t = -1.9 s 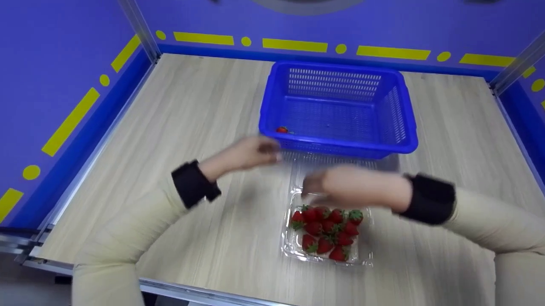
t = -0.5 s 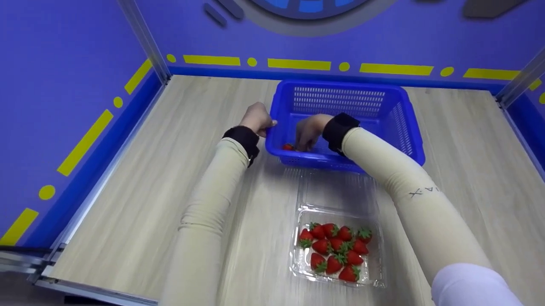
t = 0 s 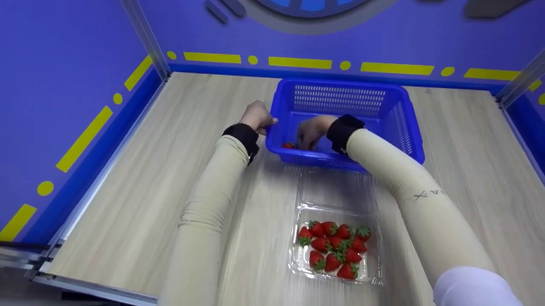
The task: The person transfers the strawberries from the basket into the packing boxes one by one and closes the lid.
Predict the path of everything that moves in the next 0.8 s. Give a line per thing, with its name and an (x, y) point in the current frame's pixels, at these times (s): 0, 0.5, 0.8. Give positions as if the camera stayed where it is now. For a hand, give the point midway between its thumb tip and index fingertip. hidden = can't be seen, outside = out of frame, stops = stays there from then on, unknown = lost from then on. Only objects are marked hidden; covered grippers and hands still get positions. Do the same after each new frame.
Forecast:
right hand: (309, 154) (321, 140) unknown

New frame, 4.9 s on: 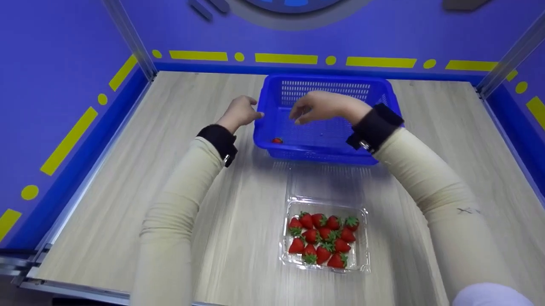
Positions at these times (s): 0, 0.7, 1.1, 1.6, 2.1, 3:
left hand: (262, 113) (266, 128) stops
right hand: (298, 127) (287, 138) (282, 145) (283, 147) (288, 139) unknown

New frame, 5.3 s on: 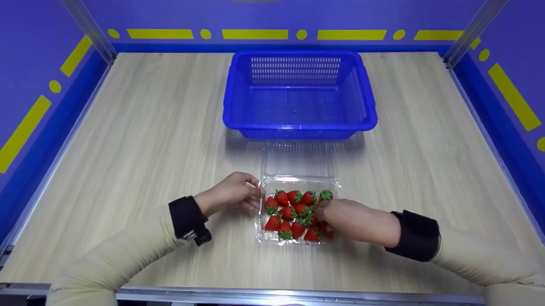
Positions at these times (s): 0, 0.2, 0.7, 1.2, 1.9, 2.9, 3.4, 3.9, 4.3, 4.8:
clear plastic clamshell box: (300, 196) (300, 196) (300, 196) (300, 196) (300, 196) (300, 196) (303, 201) (306, 202) (307, 201) (305, 176)
left hand: (267, 197) (267, 197) (267, 197) (268, 195) (264, 170) (271, 171) (271, 173) (274, 178) (276, 174) (275, 154)
right hand: (330, 228) (330, 227) (329, 229) (331, 230) (355, 166) (336, 177) (339, 175) (339, 173) (345, 165) (348, 143)

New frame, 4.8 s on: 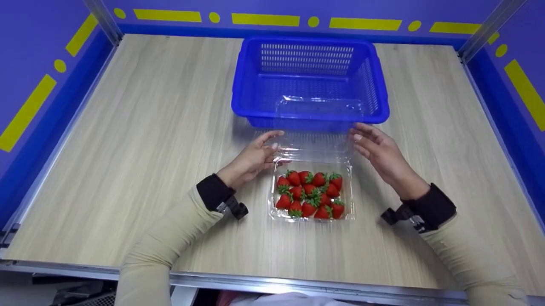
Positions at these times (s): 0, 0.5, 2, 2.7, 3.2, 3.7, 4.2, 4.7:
clear plastic clamshell box: (313, 167) (314, 168) (314, 179) (313, 184) (314, 185) (311, 171) (307, 160) (309, 160)
left hand: (284, 144) (283, 143) (274, 203) (273, 200) (279, 211) (282, 195) (281, 185) (281, 184)
right hand: (358, 135) (352, 134) (372, 148) (367, 168) (354, 188) (341, 176) (335, 167) (351, 160)

